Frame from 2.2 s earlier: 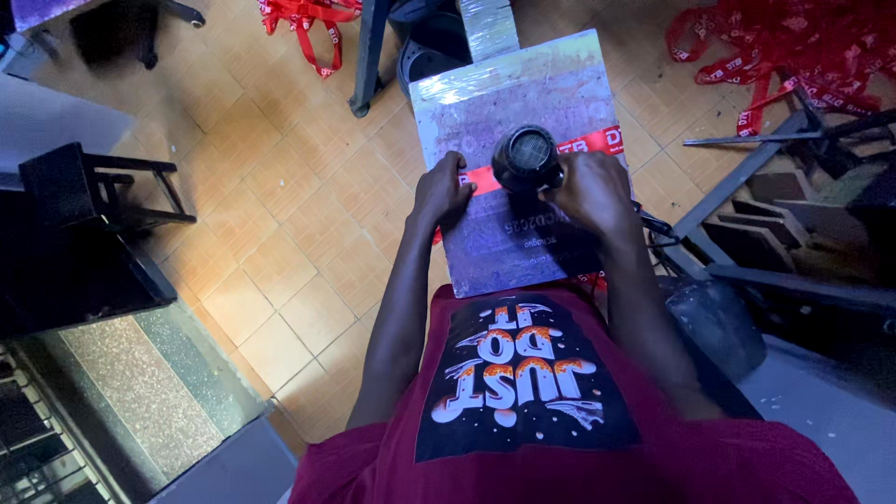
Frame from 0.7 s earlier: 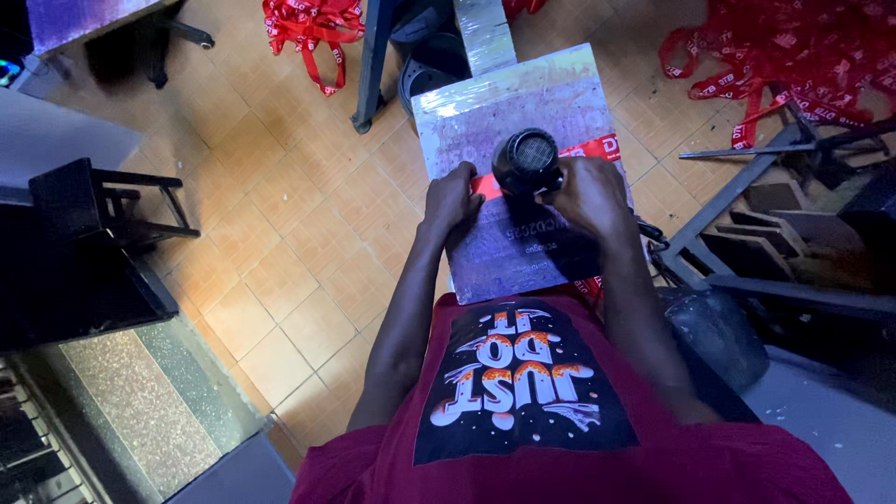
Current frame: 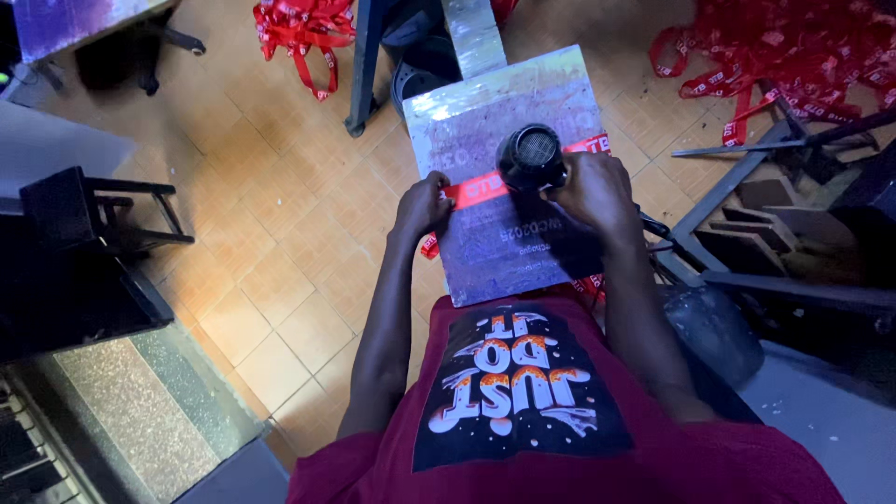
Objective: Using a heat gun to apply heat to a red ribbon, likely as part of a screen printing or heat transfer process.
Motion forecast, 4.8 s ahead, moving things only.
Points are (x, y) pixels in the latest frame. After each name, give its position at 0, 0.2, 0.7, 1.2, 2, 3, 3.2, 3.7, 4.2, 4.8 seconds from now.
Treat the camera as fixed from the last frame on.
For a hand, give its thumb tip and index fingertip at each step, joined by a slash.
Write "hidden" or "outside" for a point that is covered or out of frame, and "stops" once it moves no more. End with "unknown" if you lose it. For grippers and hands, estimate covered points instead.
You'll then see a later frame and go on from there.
black heat gun: (533, 157) (525, 160) (542, 158) (541, 154) (509, 180) (533, 154) (518, 165) (530, 169) (537, 164) (509, 177)
red ribbon with white DTB print: (493, 186) (485, 186) (497, 187) (498, 185) (545, 165) (495, 186) (480, 191) (488, 190) (490, 189) (545, 165)
left hand: (455, 201)/(448, 181) (477, 196)/(468, 176) (449, 205)/(444, 194) (472, 198)/(464, 179) (476, 203)/(465, 181) (474, 203)/(464, 180) (473, 203)/(464, 181) (483, 198)/(476, 181) (457, 206)/(447, 189) (466, 204)/(456, 183)
right hand: (545, 192)/(555, 180) (539, 195)/(551, 182) (551, 196)/(561, 180) (547, 193)/(560, 179) (522, 213)/(535, 197) (541, 189)/(554, 177) (532, 199)/(543, 184) (542, 204)/(556, 191) (548, 201)/(559, 188) (522, 211)/(533, 194)

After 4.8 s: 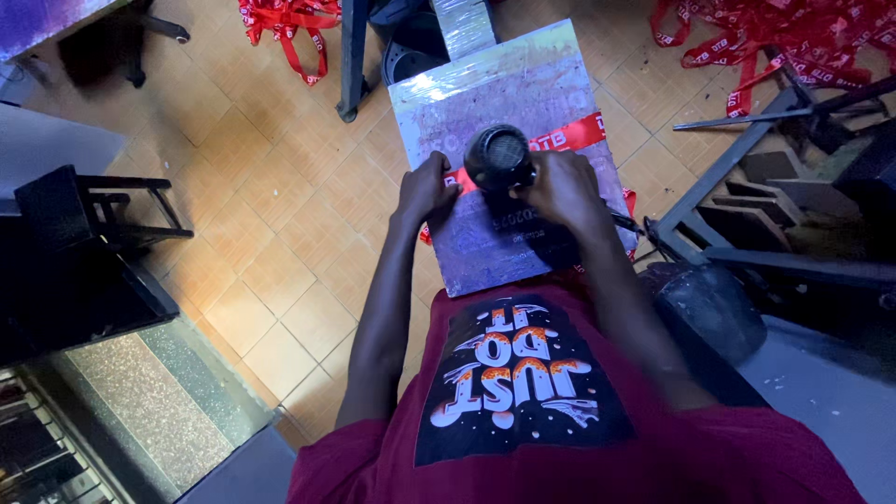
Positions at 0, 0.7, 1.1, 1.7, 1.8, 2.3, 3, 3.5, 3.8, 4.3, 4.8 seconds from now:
black heat gun: (501, 158) (491, 157) (521, 153) (500, 160) (507, 150) (524, 148) (497, 159) (518, 138) (495, 157) (514, 157) (523, 144)
red ribbon with white DTB print: (539, 144) (532, 144) (479, 175) (465, 178) (472, 177) (484, 170) (460, 180) (484, 168) (462, 177) (475, 172) (482, 169)
left hand: (459, 187)/(448, 167) (463, 188)/(448, 164) (461, 190)/(448, 165) (462, 190)/(447, 165) (461, 190)/(446, 165) (474, 182)/(464, 164) (427, 192)/(419, 187) (455, 184)/(445, 174) stops
right hand: (515, 193)/(526, 175) (509, 188)/(520, 169) (536, 189)/(546, 171) (520, 190)/(528, 172) (524, 186)/(534, 171) (536, 183)/(548, 171) (512, 191)/(527, 178) (528, 175)/(543, 162) (512, 190)/(523, 175) (527, 187)/(540, 176) (536, 175)/(550, 164)

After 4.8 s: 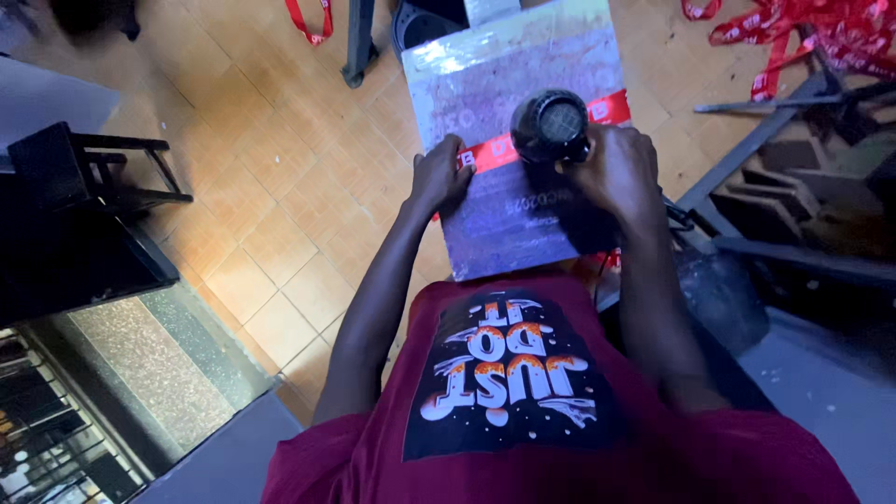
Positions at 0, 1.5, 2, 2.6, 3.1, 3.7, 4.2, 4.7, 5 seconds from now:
black heat gun: (552, 127) (555, 128) (561, 115) (545, 122) (530, 126) (538, 131) (555, 134) (524, 127) (547, 115)
red ribbon with white DTB print: (501, 150) (505, 151) (512, 150) (499, 153) (483, 153) (489, 151) (500, 147) (479, 155) (497, 149)
left hand: (473, 166)/(461, 151) (475, 165)/(465, 151) (496, 157)/(487, 147) (480, 156)/(472, 144) (466, 157)/(456, 143) (469, 163)/(455, 143) (466, 164)/(453, 144) (468, 170)/(453, 144) (469, 171)/(455, 145)
right hand: (564, 162)/(579, 151) (569, 163)/(585, 149) (574, 151)/(586, 140) (557, 155)/(572, 143) (542, 159)/(558, 143) (548, 167)/(567, 153) (566, 168)/(586, 155) (542, 161)/(555, 147) (561, 152)/(574, 138)

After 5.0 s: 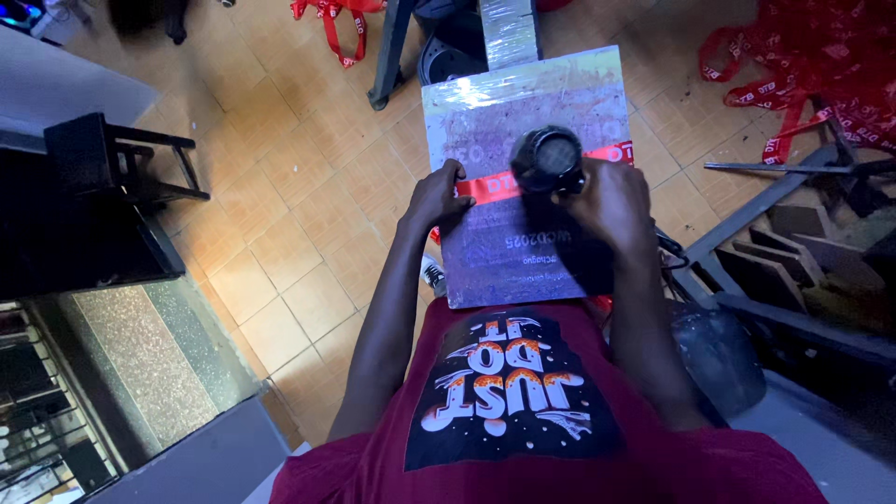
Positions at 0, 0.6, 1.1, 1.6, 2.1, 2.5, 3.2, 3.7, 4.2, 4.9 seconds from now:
black heat gun: (549, 160) (552, 166) (569, 163) (558, 155) (523, 176) (570, 165) (538, 170) (546, 184) (564, 166) (566, 164)
red ribbon with white DTB print: (501, 185) (505, 185) (517, 186) (510, 183) (564, 164) (518, 181) (491, 187) (496, 186) (510, 181) (511, 183)
left hand: (472, 202)/(461, 176) (478, 194)/(467, 177) (471, 194)/(463, 189) (483, 190)/(473, 175) (490, 197)/(477, 173) (486, 202)/(474, 175) (478, 207)/(473, 174) (481, 210)/(474, 174) (480, 203)/(475, 175) (476, 191)/(467, 177)
right hand: (559, 195)/(573, 184) (559, 199)/(574, 187) (572, 200)/(587, 189) (563, 194)/(578, 184) (540, 210)/(553, 195) (575, 204)/(592, 194) (547, 207)/(562, 194) (556, 220)/(573, 205) (569, 202)/(585, 192) (567, 196)/(589, 187)

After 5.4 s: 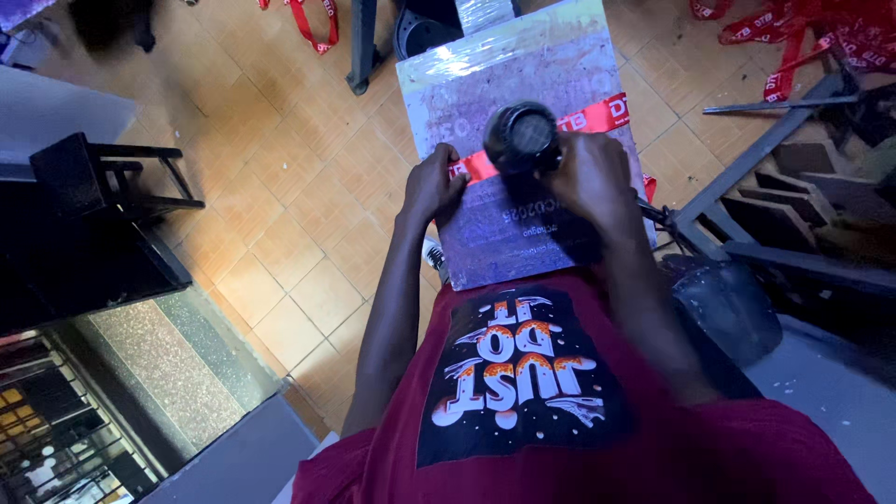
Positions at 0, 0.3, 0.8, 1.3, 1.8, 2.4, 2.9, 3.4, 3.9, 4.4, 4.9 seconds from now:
black heat gun: (524, 139) (520, 146) (510, 147) (538, 147) (522, 139) (532, 139) (540, 144) (533, 139) (518, 145) (532, 145) (549, 141)
red ribbon with white DTB print: (480, 165) (477, 166) (470, 169) (492, 161) (481, 165) (488, 164) (497, 163) (488, 163) (479, 164) (486, 160) (501, 154)
left hand: (466, 177)/(455, 158) (466, 179)/(453, 157) (468, 179)/(454, 158) (466, 179)/(453, 158) (470, 179)/(455, 158) (474, 179)/(459, 158) (490, 164)/(480, 149) (468, 171)/(458, 158) (475, 172)/(463, 151) stops
right hand: (538, 168)/(552, 158) (547, 170)/(557, 155) (534, 176)/(544, 165) (557, 175)/(570, 166) (535, 172)/(552, 158) (546, 177)/(563, 162) (554, 179)/(571, 163) (544, 170)/(558, 158) (535, 179)/(550, 163) (547, 180)/(565, 165) (562, 176)/(578, 166)

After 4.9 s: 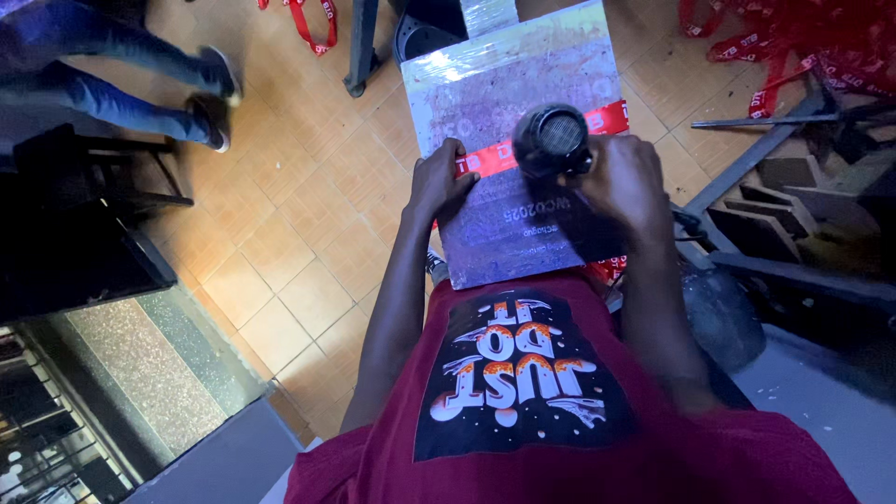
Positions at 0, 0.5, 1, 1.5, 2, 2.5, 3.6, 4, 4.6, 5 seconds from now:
black heat gun: (552, 141) (518, 149) (549, 141) (511, 147) (525, 146) (539, 141) (540, 136) (512, 146) (531, 133) (519, 138)
red ribbon with white DTB print: (501, 155) (473, 163) (499, 158) (470, 165) (481, 163) (491, 160) (491, 160) (471, 169) (489, 164) (477, 165)
left hand: (479, 175)/(462, 151) (474, 175)/(458, 152) (473, 176)/(457, 155) (473, 177)/(457, 154) (475, 171)/(460, 153) (464, 174)/(451, 160) (461, 172)/(445, 162) (459, 174)/(447, 165) (472, 171)/(464, 160) (462, 172)/(450, 160)
right hand: (564, 176)/(579, 167) (533, 177)/(549, 165) (562, 173)/(577, 161) (527, 180)/(544, 163) (537, 178)/(554, 166) (552, 179)/(568, 165) (547, 174)/(565, 160) (525, 179)/(541, 167) (542, 171)/(559, 157) (534, 176)/(550, 159)

